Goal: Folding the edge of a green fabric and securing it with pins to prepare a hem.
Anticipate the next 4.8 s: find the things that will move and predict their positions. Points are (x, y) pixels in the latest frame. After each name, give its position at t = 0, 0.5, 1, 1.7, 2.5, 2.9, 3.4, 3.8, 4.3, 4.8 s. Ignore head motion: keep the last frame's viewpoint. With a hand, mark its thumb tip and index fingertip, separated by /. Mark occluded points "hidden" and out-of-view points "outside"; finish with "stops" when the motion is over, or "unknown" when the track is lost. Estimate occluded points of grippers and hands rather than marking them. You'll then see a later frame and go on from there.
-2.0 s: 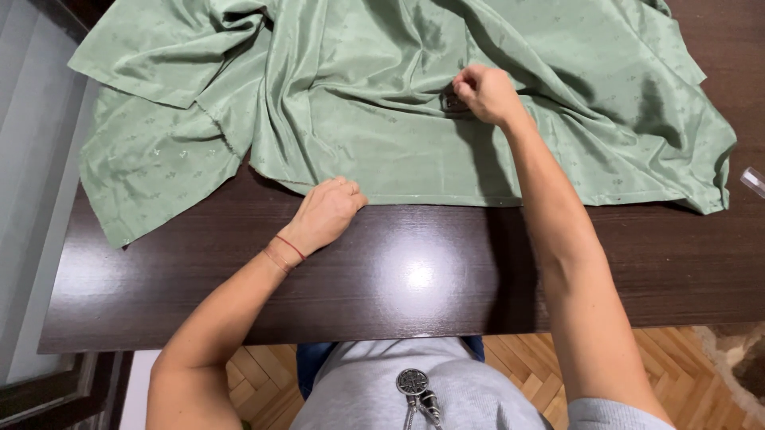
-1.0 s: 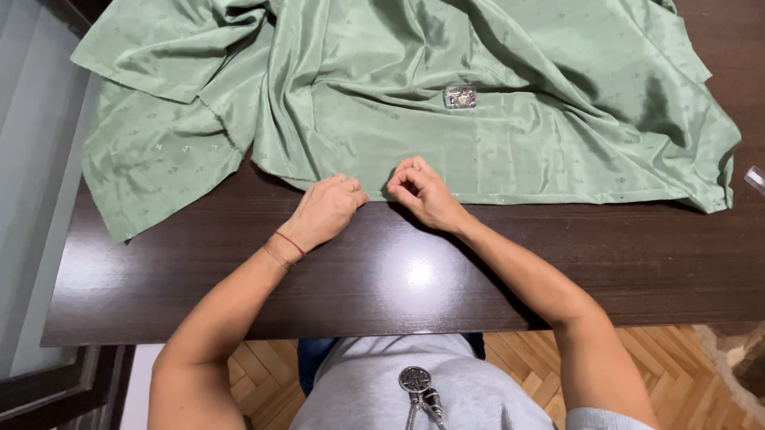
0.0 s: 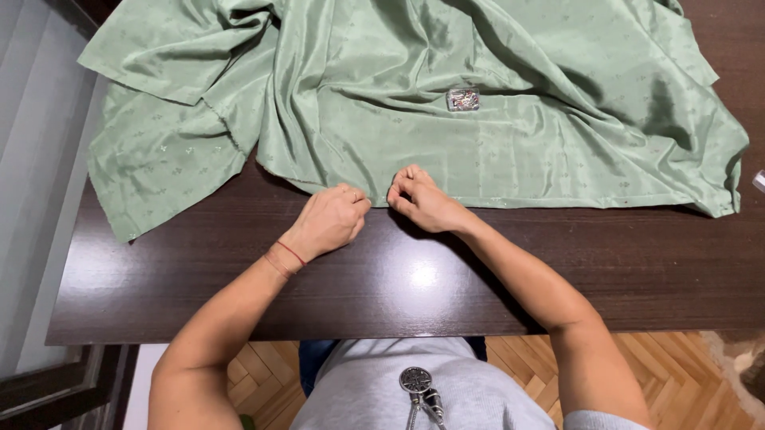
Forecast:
green satin fabric: (414, 107) (414, 107) (420, 104) (435, 86) (422, 94) (420, 85) (417, 82) (426, 89) (430, 86) (425, 103)
small clear plastic pin box: (464, 99) (464, 99) (464, 99) (464, 99) (464, 99) (471, 116) (477, 114) (498, 102) (517, 92) (515, 101)
left hand: (364, 215)/(359, 214) (365, 216)/(360, 214) (288, 190)/(277, 177) (333, 106)/(342, 91) (284, 157)/(287, 141) (293, 112)/(301, 111) (240, 137)/(220, 145) (316, 151)/(303, 153) (367, 119)/(354, 90) (390, 209)/(362, 195)
right hand: (391, 204)/(394, 202) (386, 207)/(390, 203) (428, 206)/(427, 200) (506, 180)/(512, 176) (489, 211)/(496, 209) (476, 120)/(466, 105) (463, 123)/(469, 109) (483, 106)/(490, 95) (499, 91)/(508, 85) (475, 121)/(491, 100)

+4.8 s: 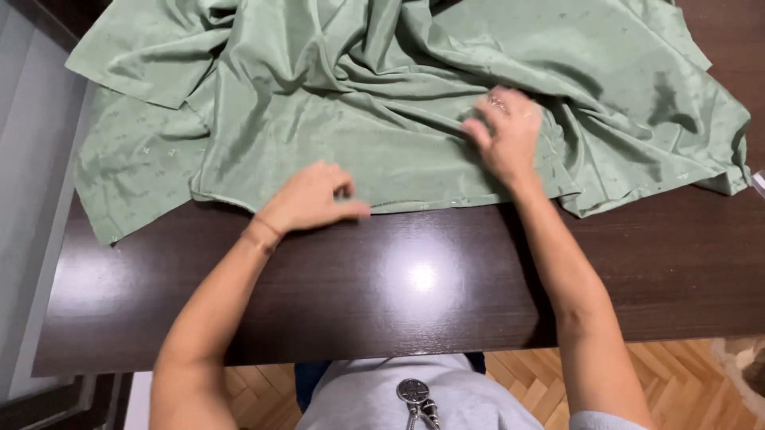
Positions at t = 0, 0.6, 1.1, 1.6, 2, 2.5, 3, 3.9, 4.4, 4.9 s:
green satin fabric: (409, 105) (406, 116) (404, 116) (404, 121) (404, 120) (403, 122) (405, 121) (405, 121) (404, 122) (404, 115)
left hand: (373, 212)/(347, 198) (347, 207)/(341, 203) (375, 222)/(363, 221) (367, 222)/(361, 217) (365, 222)/(360, 219) (361, 214)/(351, 213) (355, 214)/(355, 210) (349, 216)/(338, 213) (351, 217)/(341, 211) (353, 218)/(345, 223)
right hand: (460, 123)/(476, 102) (422, 221)/(423, 207) (454, 217)/(452, 199) (421, 224)/(421, 209) (417, 226)/(417, 219) (423, 214)/(426, 210) (444, 214)/(443, 207) (450, 221)/(426, 223) (447, 222)/(425, 222) (487, 124)/(487, 121)

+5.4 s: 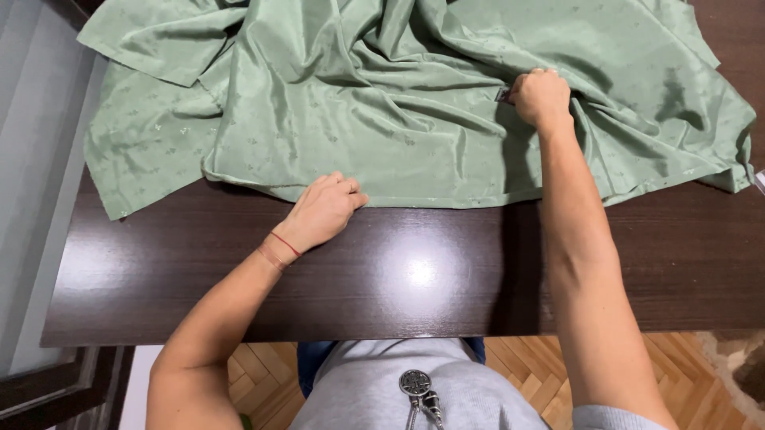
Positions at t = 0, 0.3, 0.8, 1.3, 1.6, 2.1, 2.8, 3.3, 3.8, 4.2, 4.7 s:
green satin fabric: (415, 102) (415, 101) (416, 103) (415, 105) (415, 106) (413, 104) (414, 104) (416, 104) (417, 101) (423, 99) (429, 85)
left hand: (354, 203)/(364, 202) (353, 202)/(364, 203) (351, 200)/(364, 203) (358, 203)/(356, 209) (357, 202)/(357, 209) (357, 201)/(355, 209) (358, 213)/(352, 212) (359, 213)/(354, 210) (346, 199)/(344, 187) (288, 163)/(291, 151) (342, 55)/(318, 76)
right hand: (513, 93)/(514, 93) (513, 94)/(511, 93) (526, 95)/(514, 84) (430, 148)/(432, 139) (393, 191)/(397, 180) (392, 205)/(394, 191) (391, 206)/(385, 190) (385, 205)/(384, 187) (411, 200)/(414, 185) (466, 187)/(469, 179) (466, 179)/(471, 175)

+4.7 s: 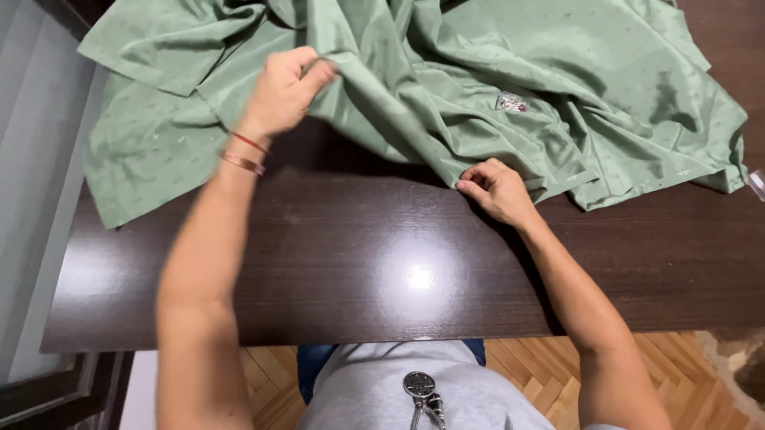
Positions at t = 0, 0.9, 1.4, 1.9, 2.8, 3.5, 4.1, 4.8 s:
green satin fabric: (421, 93) (415, 98) (416, 96) (412, 105) (411, 111) (412, 112) (411, 112) (415, 106)
left hand: (334, 64)/(310, 85) (357, 195)/(355, 173) (354, 183)/(353, 170) (372, 203)/(382, 198) (367, 212)/(364, 210) (362, 208)/(344, 211) (362, 202)/(340, 206) (360, 197)/(357, 206)
right hand: (459, 185)/(464, 181) (421, 208)/(421, 190) (433, 181)/(431, 173) (435, 213)/(431, 202) (438, 213)/(439, 211) (453, 198)/(453, 195) (454, 204)/(455, 200) (514, 99)/(512, 100)

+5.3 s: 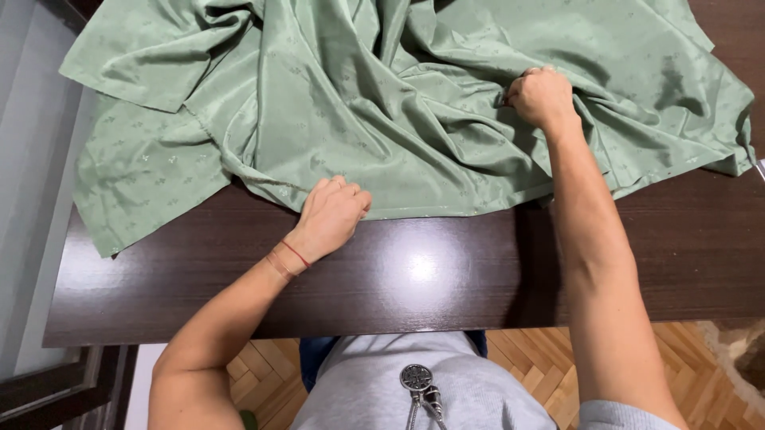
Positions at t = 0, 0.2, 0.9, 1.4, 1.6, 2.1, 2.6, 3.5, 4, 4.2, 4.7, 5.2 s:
small clear plastic pin box: (507, 98) (501, 103) (502, 104) (414, 128) (379, 156) stops
right hand: (509, 97)/(507, 94) (502, 99)/(506, 101) (515, 96)/(512, 95) (422, 124)/(422, 126) (384, 154)/(395, 151) (397, 146)/(388, 134) (391, 141)/(386, 135) (385, 161)/(392, 153) (389, 153)/(393, 147) (388, 171)/(390, 168) (385, 213)/(390, 210) (385, 218)/(390, 213)

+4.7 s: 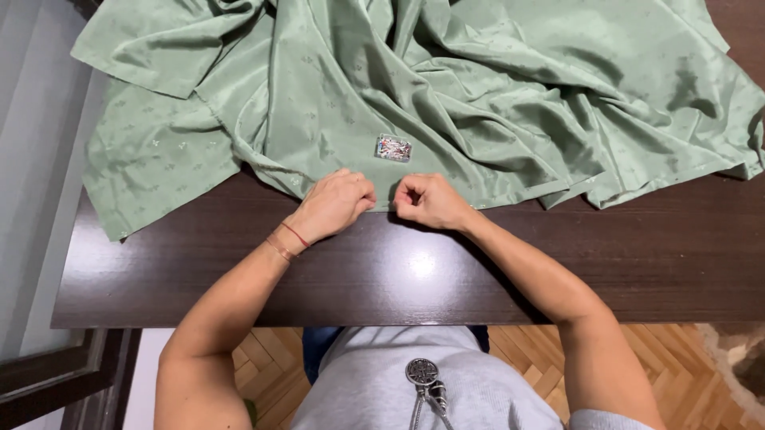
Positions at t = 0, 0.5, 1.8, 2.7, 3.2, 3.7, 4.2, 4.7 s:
small clear plastic pin box: (393, 148) (393, 148) (393, 148) (393, 148) (393, 148) (393, 148) (393, 148) (431, 146)
left hand: (373, 205)/(366, 203) (371, 206)/(363, 204) (361, 209)/(353, 208) (359, 208)/(351, 206) (356, 209)/(348, 208) (348, 208)/(342, 206) (315, 192)/(305, 144) (285, 146)/(284, 119)
right hand: (393, 205)/(399, 203) (393, 210)/(399, 206) (381, 212)/(387, 209) (374, 212)/(377, 210) (370, 212)/(373, 210) (386, 223)/(389, 203) (432, 199)/(432, 190) (422, 160)/(433, 130)

